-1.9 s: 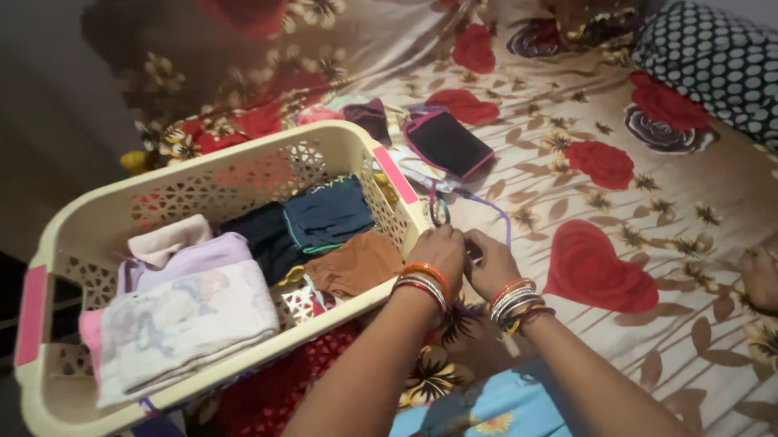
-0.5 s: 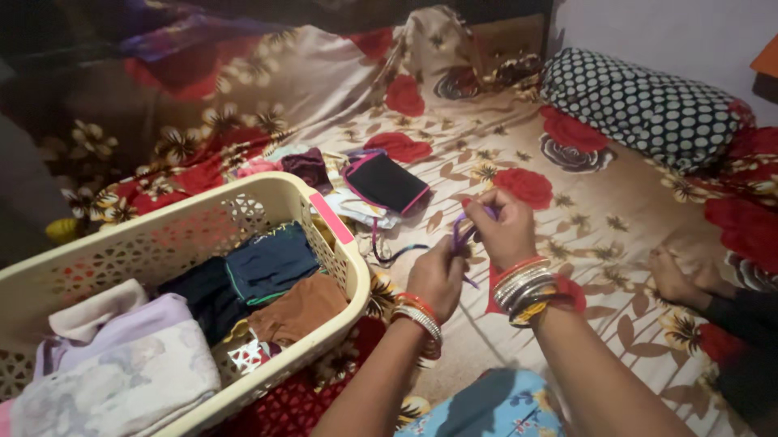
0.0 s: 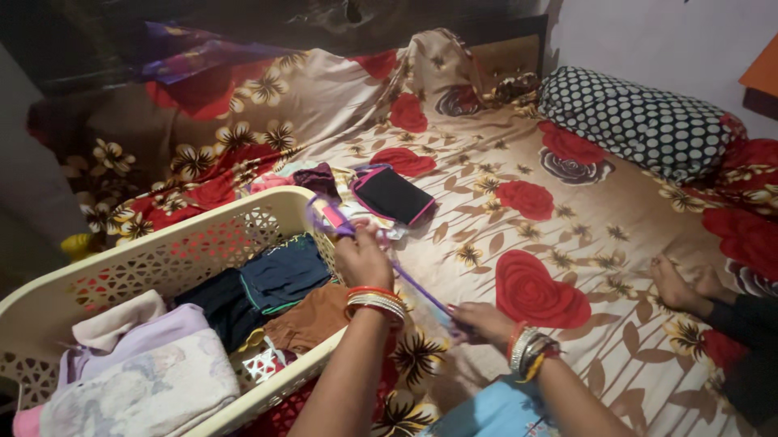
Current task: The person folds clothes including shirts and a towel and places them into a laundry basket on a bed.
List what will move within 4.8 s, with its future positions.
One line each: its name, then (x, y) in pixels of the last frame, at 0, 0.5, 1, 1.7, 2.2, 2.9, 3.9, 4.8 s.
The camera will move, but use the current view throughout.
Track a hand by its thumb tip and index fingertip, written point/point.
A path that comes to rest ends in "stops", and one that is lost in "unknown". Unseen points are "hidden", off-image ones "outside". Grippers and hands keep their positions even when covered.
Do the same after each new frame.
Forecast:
purple and blue fabric cord: (383, 255) (464, 292) (419, 257) (463, 269) (464, 290) (437, 311) (417, 332) (336, 393)
left hand: (361, 229)/(370, 225) (466, 307)/(456, 319) (417, 263)/(431, 281) (447, 276)/(439, 276) (389, 249)/(393, 267) (425, 294)/(433, 305) (379, 361)/(387, 378) (267, 349)/(270, 331)
right hand: (453, 307)/(449, 319) (464, 261)/(467, 274) (435, 306)/(438, 324) (482, 292)/(492, 253) (494, 250)/(492, 268) (454, 276)/(447, 289) (421, 315)/(423, 332) (368, 409)/(368, 414)

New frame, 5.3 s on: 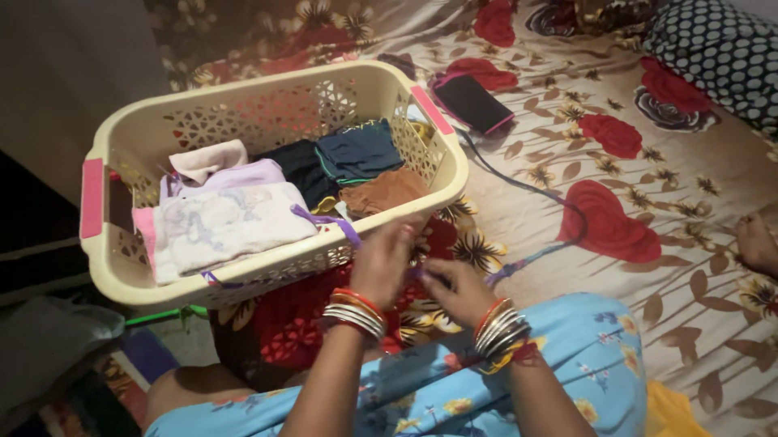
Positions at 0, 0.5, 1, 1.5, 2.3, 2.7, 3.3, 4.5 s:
purple and blue fabric cord: (389, 255) (478, 249) (385, 253) (431, 258) (398, 232) (427, 284) (392, 234) (402, 270)
left hand: (402, 229)/(412, 226) (419, 256)/(419, 274) (370, 219)/(356, 188) (417, 248)/(430, 275) (369, 212)/(402, 212) (421, 255)/(409, 279) (346, 215)/(395, 204) (406, 251)/(382, 280)
right hand: (423, 278)/(423, 266) (515, 243)/(508, 252) (408, 310)/(411, 316) (452, 240)/(440, 249) (414, 259)/(404, 272) (417, 297)/(402, 289) (406, 280)/(403, 272) (432, 292)/(434, 270)

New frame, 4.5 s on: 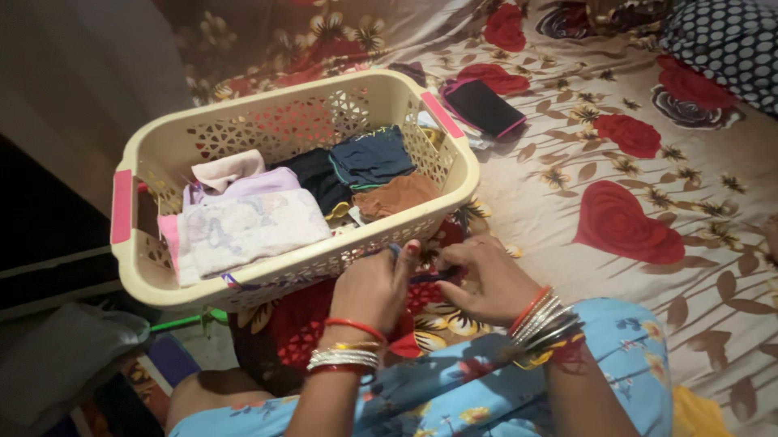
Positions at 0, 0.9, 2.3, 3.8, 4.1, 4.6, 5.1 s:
purple and blue fabric cord: (413, 267) (420, 244) (402, 230) (414, 260) (447, 253) (406, 238) (419, 246)
left hand: (416, 248)/(394, 277) (408, 212)/(427, 261) (390, 206)/(397, 254) (435, 231)/(446, 241) (474, 248)/(475, 261) (412, 224)/(393, 223) (290, 274)/(295, 276)
right hand: (443, 288)/(445, 267) (455, 187)/(457, 208) (425, 207)/(422, 221) (445, 238)/(439, 248) (473, 240)/(468, 260) (421, 233)/(404, 238) (442, 224)/(438, 227)

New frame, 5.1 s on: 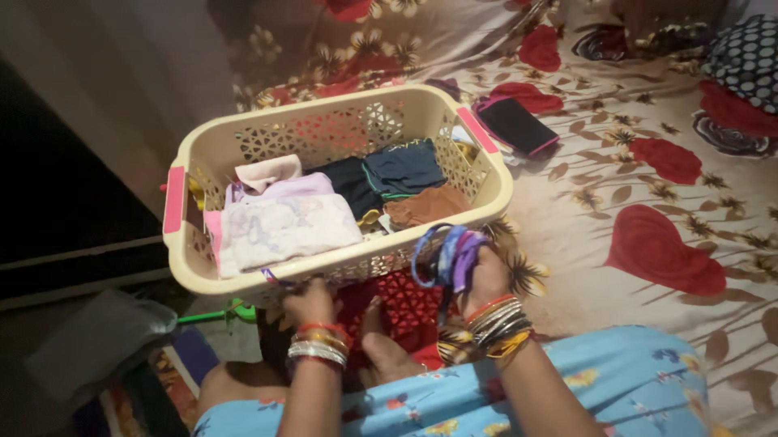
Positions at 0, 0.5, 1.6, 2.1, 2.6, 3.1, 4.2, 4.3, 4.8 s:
purple and blue fabric cord: (446, 257) (386, 278) (346, 186) (316, 224) (326, 215) (342, 184) (264, 243) (255, 251) (248, 254)
left hand: (318, 277)/(322, 279) (305, 253)/(327, 267) (287, 211)/(274, 195) (297, 246)/(298, 253) (319, 241)/(318, 242) (338, 241)/(332, 246) (266, 230)/(255, 208) (244, 232)/(229, 217) (231, 246)/(216, 235)
right hand: (471, 237)/(467, 240) (405, 254)/(383, 260) (351, 174)/(349, 173) (323, 211)/(320, 208) (326, 203)/(330, 210) (348, 168)/(337, 154) (261, 236)/(252, 221) (248, 238)/(245, 218) (252, 239)/(257, 228)

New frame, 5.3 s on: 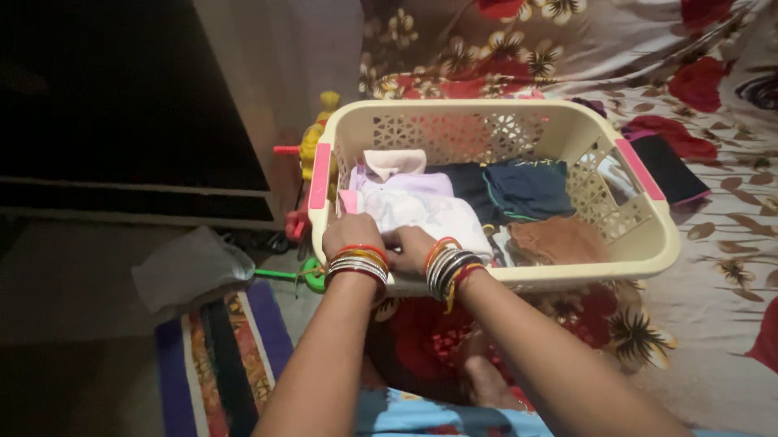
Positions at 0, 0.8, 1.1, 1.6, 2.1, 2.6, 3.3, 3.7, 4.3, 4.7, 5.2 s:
black wrap with pink trim: (667, 169) (667, 169) (667, 169) (667, 169) (667, 169) (683, 159) (761, 170) (723, 91) (457, 119) (420, 221) (420, 213)
left hand: (366, 236)/(362, 233) (465, 206)/(457, 197) (609, 222)/(604, 210) (737, 225)/(734, 214) (678, 192)/(679, 178) (694, 198)/(689, 176) (733, 154)/(727, 136) (685, 97)/(619, 91) (424, 122)/(383, 92) (397, 227)/(370, 186) (411, 220)/(405, 185)
right hand: (379, 255)/(375, 244) (481, 220)/(471, 195) (627, 220)/(614, 202) (737, 223)/(736, 203) (696, 238)/(703, 214) (666, 212)/(679, 184) outside outside (505, 153)/(521, 109) (458, 284)/(451, 222) (446, 274)/(437, 200)

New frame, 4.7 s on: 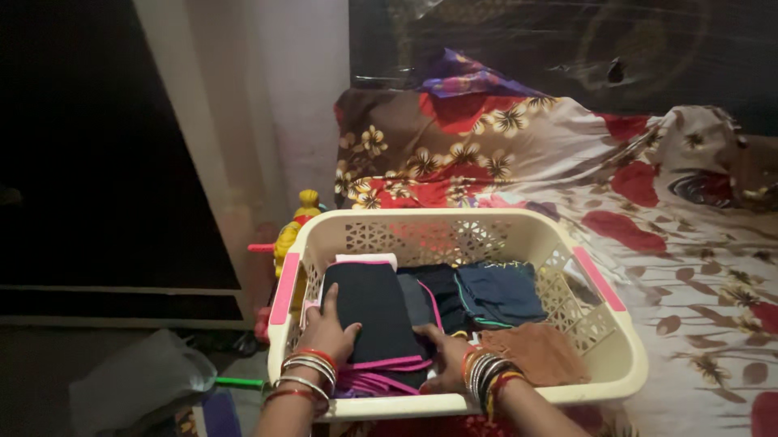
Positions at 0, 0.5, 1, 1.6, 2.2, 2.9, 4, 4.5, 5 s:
black wrap with pink trim: (379, 322) (381, 315) (381, 323) (316, 308) stops
white garment with yellow print: (583, 227) (583, 227) (583, 227) (583, 227) (583, 227) (583, 227) (636, 270) (691, 380) (696, 423)
pale blue cloth: hidden hidden hidden hidden hidden (587, 265) (598, 287) (590, 403) outside
clear plastic bag: hidden hidden hidden hidden hidden (654, 277) (696, 305) outside outside
left hand: (356, 329)/(329, 285) (368, 322)/(363, 285) (379, 330)/(363, 290) (401, 335)/(382, 296) (540, 295)/(542, 265) (611, 293)/(601, 285) (605, 276)/(603, 278) (660, 422)/(651, 408) (621, 387)/(615, 367)
right hand: (419, 393)/(410, 323) (406, 383)/(395, 300) (398, 404)/(389, 312) (403, 382)/(403, 322) (541, 320)/(537, 275) (600, 319)/(606, 280) (631, 321)/(627, 327) outside (687, 394)/(700, 380)

